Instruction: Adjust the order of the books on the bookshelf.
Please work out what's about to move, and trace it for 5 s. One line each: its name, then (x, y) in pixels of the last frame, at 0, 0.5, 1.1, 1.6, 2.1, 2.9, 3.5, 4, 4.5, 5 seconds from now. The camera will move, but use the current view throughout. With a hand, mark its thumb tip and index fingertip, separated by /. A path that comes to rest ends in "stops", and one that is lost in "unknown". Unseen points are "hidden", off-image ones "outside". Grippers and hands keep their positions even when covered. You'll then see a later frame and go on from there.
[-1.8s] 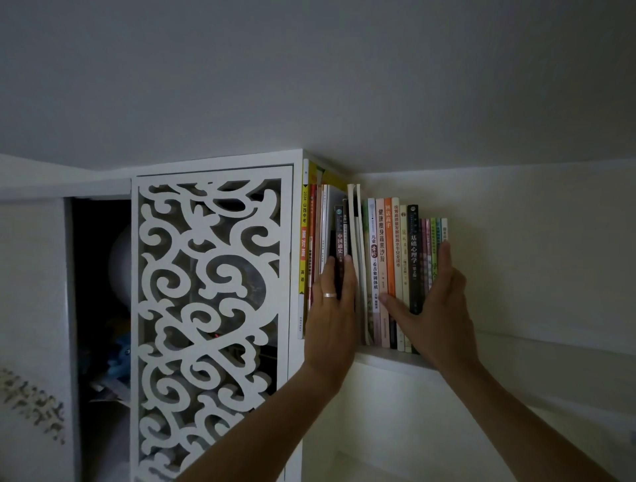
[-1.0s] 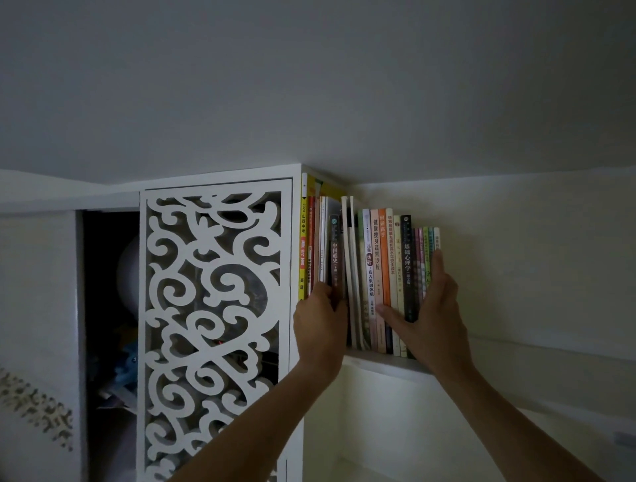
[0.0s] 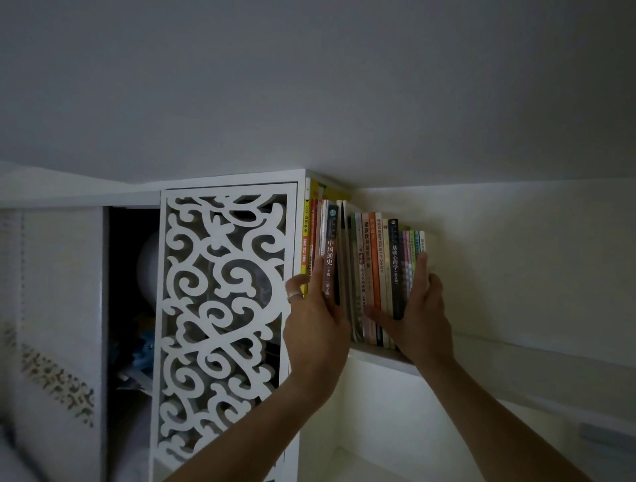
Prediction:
dark brown Chinese history book: (331, 266) (360, 266) (385, 275) (419, 270) (401, 273) (403, 282) stops
thin white book with brown trim: (346, 268) (346, 268) (346, 268) (346, 268) (346, 268) (346, 268) (346, 268) (331, 263) (324, 262) (319, 263)
bunch of small colorful books: (412, 268) (412, 268) (420, 274) (458, 273) (444, 275) (422, 282) stops
left hand: (340, 288)/(321, 255) (362, 304)/(355, 265) (391, 296)/(385, 260) (431, 287)/(416, 259) (416, 288)/(390, 255) (403, 300)/(390, 264) (375, 305)/(371, 289) (354, 300)/(342, 284) (343, 288)/(335, 280) (355, 311)/(355, 296)
right hand: (364, 308)/(425, 255) (379, 293)/(431, 260) (405, 292)/(438, 265) (430, 284)/(482, 257) (425, 290)/(469, 258) (397, 318)/(427, 265) (380, 324)/(427, 267) (381, 329)/(427, 269) (383, 329)/(429, 270) (398, 297)/(422, 268)

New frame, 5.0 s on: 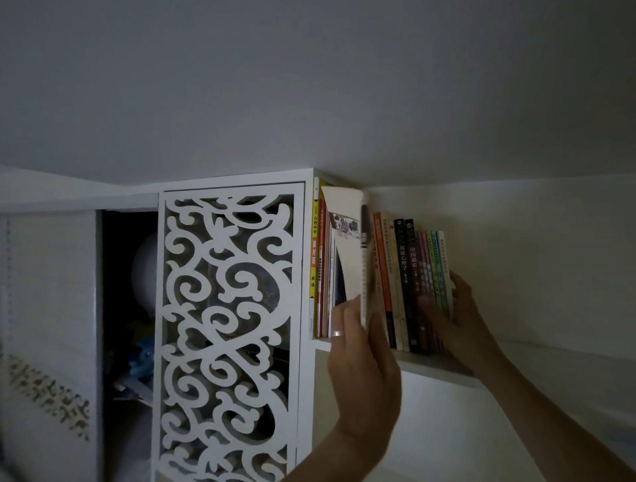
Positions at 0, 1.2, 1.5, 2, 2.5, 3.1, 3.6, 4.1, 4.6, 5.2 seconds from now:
thin white book with brown trim: (350, 266) (405, 274) (438, 285) (438, 283) (422, 276) (421, 276) (421, 279) (421, 272) (423, 273) (433, 276)
bunch of small colorful books: (435, 278) (480, 274) (475, 275) (453, 272) (439, 274) stops
left hand: (378, 315)/(377, 299) (373, 299)/(368, 284) (432, 300)/(412, 277) (438, 306)/(423, 266) (428, 308)/(417, 267) (420, 302)/(411, 265) (431, 306)/(418, 300) (432, 294)/(416, 274) (430, 292)/(415, 281) (431, 294)/(416, 257)
right hand: (413, 298)/(436, 268) (455, 308)/(482, 265) (442, 303)/(470, 263) (441, 306)/(450, 264) (434, 308)/(448, 268) (425, 315)/(447, 267) (443, 312)/(446, 268) (444, 310)/(449, 269) (448, 302)/(450, 269) (424, 307)/(447, 268)

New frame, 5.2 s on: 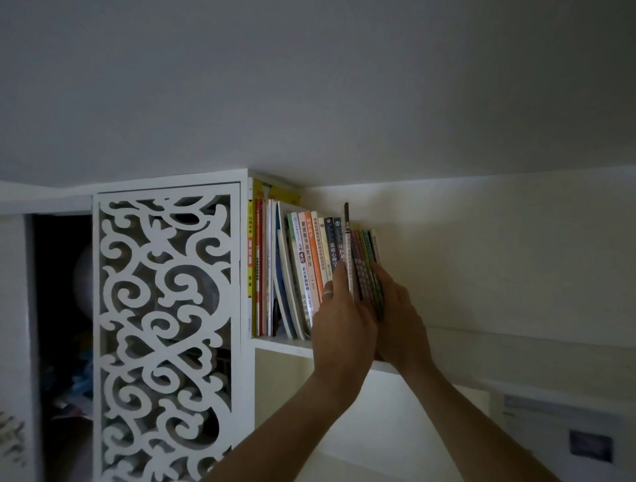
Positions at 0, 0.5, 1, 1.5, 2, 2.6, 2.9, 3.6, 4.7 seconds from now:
dark brown Chinese history book: (340, 248) (340, 248) (346, 279) (353, 278) (363, 275) (367, 275) (379, 273) (370, 273) (325, 256)
thin white book with brown trim: (351, 270) (324, 273) (315, 281) (314, 277) (326, 269) (331, 266) (334, 270) (333, 272) (328, 273)
small pink illustrated book: (291, 285) (291, 285) (291, 285) (291, 285) (291, 285) (291, 285) (291, 285) (291, 285) (256, 278)
bunch of small colorful books: (368, 270) (368, 270) (365, 271) (372, 267) (382, 263) (388, 263) (402, 260) (394, 262) (359, 261)
black psychology book: (332, 248) (332, 248) (339, 275) (344, 274) (354, 273) (358, 275) (370, 273) (360, 273) (312, 256)
pale yellow book: (325, 253) (330, 261) (334, 269) (340, 266) (346, 267) (351, 274) (362, 271) (357, 270) (332, 274)
left hand: (354, 288)/(341, 253) (321, 288)/(310, 238) (310, 291)/(299, 244) (316, 289)/(304, 244) (330, 275)/(318, 241) (334, 272)/(322, 242) (337, 278)/(322, 249) (341, 292)/(321, 258) (310, 288)/(294, 263)
right hand: (355, 301)/(375, 262) (336, 293)/(371, 263) (336, 301)/(378, 263) (344, 296)/(382, 264) (345, 296)/(387, 264) (340, 304)/(392, 264) (360, 306)/(409, 262) (346, 301)/(402, 262) (318, 313)/(361, 264)

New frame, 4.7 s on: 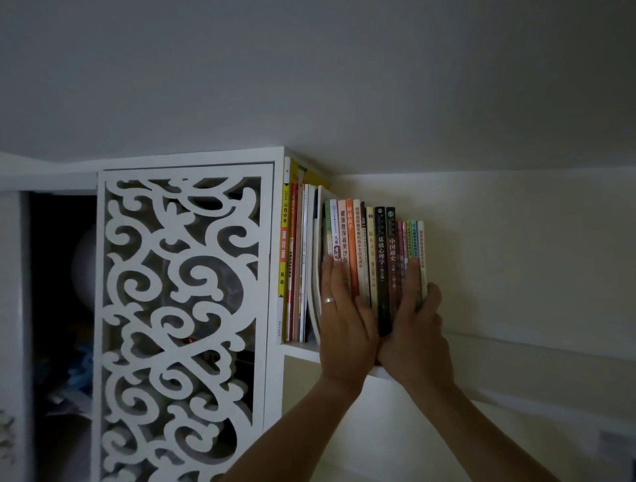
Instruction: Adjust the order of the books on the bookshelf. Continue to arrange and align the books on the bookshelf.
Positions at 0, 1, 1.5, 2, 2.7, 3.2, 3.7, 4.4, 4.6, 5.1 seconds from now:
small pink illustrated book: (317, 278) (337, 266) (331, 258) (450, 301) (563, 284) (460, 271) (446, 284) (468, 293) (437, 290) (433, 285)
left hand: (357, 290)/(335, 260) (352, 288)/(334, 281) (334, 283)/(337, 287) (334, 221)/(369, 227) (442, 335)/(448, 315) (420, 326)/(432, 300) (416, 326)/(428, 288) (420, 330)/(437, 300) (420, 324)/(425, 293) (406, 311)/(410, 275)
right hand: (358, 319)/(414, 264) (352, 324)/(412, 266) (346, 323)/(412, 265) (414, 304)/(406, 289) (578, 274)/(619, 240) (455, 269)/(461, 231) (431, 330)/(442, 273) (479, 287)/(462, 248) (435, 278)/(458, 232) (427, 289)/(432, 257)

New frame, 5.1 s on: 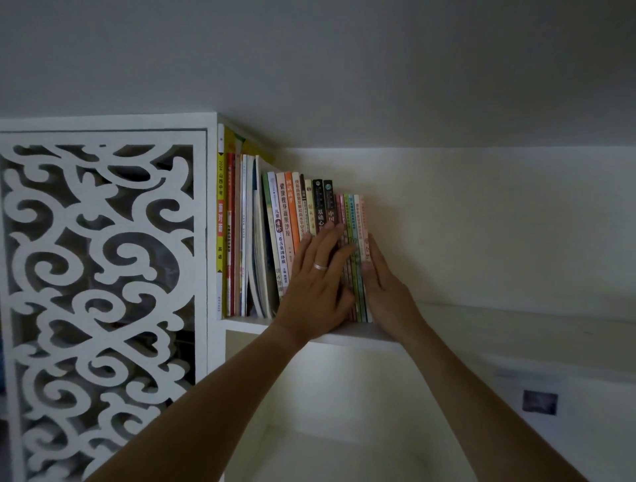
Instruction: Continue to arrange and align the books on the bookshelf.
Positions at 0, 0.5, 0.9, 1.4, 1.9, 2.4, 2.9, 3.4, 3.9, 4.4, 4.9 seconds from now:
small pink illustrated book: (366, 253) (367, 257) (370, 230) stops
cream and green paperback: (272, 241) (272, 241) (272, 241) (276, 232) (270, 240) (262, 250) (267, 255) (281, 312) (191, 278) (251, 260) (268, 227)
left hand: (344, 280)/(348, 246) (326, 280)/(337, 248) (279, 264)/(270, 239) (285, 263)/(283, 252) (287, 269)/(274, 259) (258, 278)/(242, 230) (263, 249)/(281, 244) (257, 269)/(264, 245) (182, 246)/(177, 259) (230, 231)/(235, 237) (269, 214)/(262, 211)
right hand: (362, 258)/(368, 229) (351, 274)/(360, 232) (342, 276)/(357, 232) (286, 285)/(361, 226) (293, 286)/(363, 228) (291, 285)/(361, 227) (288, 284)/(356, 228) (320, 258)/(362, 227) (291, 285)/(354, 228) stops

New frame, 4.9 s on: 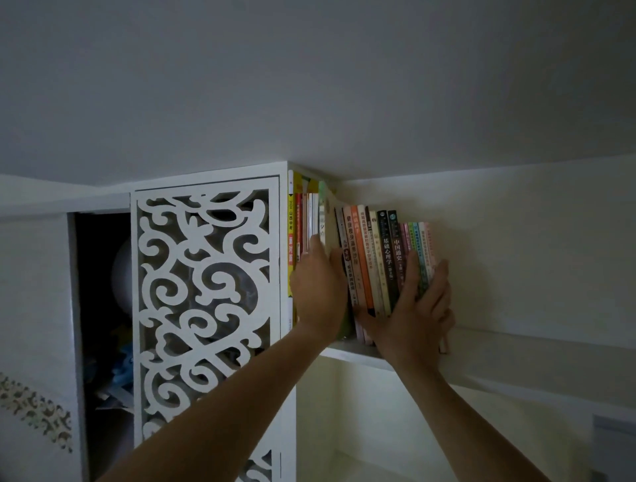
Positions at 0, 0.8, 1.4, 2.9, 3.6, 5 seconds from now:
thin white and blue booklet: (315, 248) (315, 248) (325, 255) (324, 280) (275, 346) (295, 277)
left hand: (332, 245)/(326, 242) (346, 255)/(358, 264) (329, 327)/(345, 287) (306, 275)/(325, 260) (280, 310)/(306, 287) (280, 276)/(283, 248)
right hand: (351, 308)/(416, 255) (353, 313)/(416, 260) (350, 303)/(416, 256) (352, 311)/(413, 259) (359, 311)/(413, 266) (345, 276)/(416, 247)

